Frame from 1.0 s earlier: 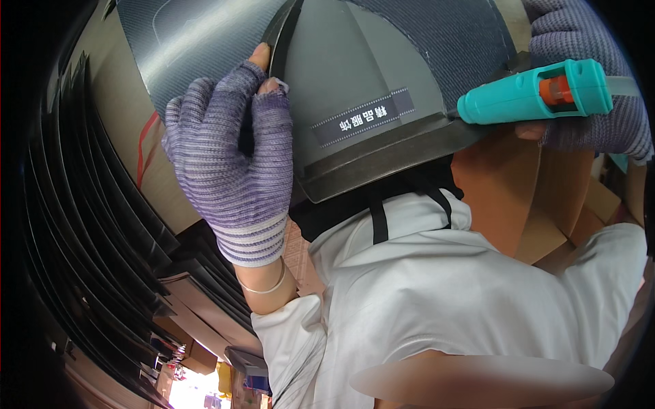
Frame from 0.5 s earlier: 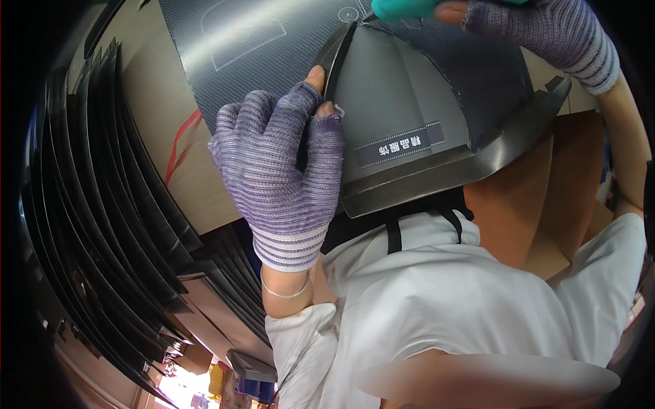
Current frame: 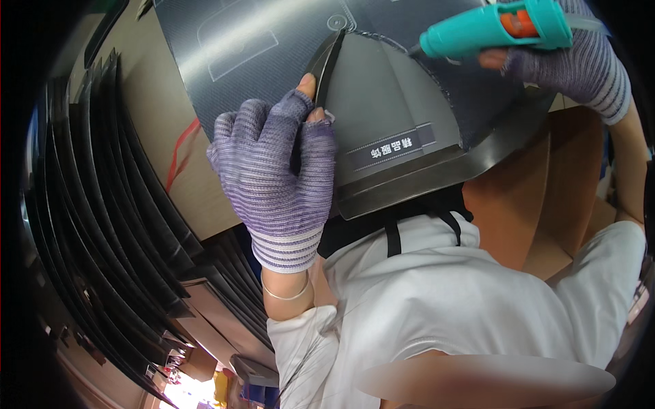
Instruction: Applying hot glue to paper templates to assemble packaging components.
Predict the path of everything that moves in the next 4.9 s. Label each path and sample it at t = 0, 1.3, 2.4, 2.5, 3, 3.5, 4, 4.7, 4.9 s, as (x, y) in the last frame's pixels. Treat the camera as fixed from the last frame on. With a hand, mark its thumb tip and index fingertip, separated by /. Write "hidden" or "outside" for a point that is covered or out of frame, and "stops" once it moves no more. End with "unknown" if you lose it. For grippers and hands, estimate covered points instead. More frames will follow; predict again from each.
teal hot glue gun: (491, 29) (531, 19) stops
dark blue paper jacket template with black collar: (356, 63) (355, 71) (345, 70) (347, 66) (360, 61) (360, 66) (364, 68) (369, 87) (367, 91)
left hand: (319, 121)/(307, 86) (297, 119)/(286, 95) (310, 118)/(297, 88) (316, 117)/(302, 90) (329, 116)/(324, 77) (329, 116)/(325, 80) (327, 117)/(325, 81) (327, 126)/(321, 94) (329, 135)/(321, 104)
right hand: (500, 80)/(491, 33) (490, 122)/(480, 91) (430, 92)/(405, 59) (413, 63)/(389, 27) (401, 52)/(389, 30) (396, 54)/(383, 32) (416, 60)/(404, 39) (423, 63)/(418, 39) (417, 88)/(416, 62)

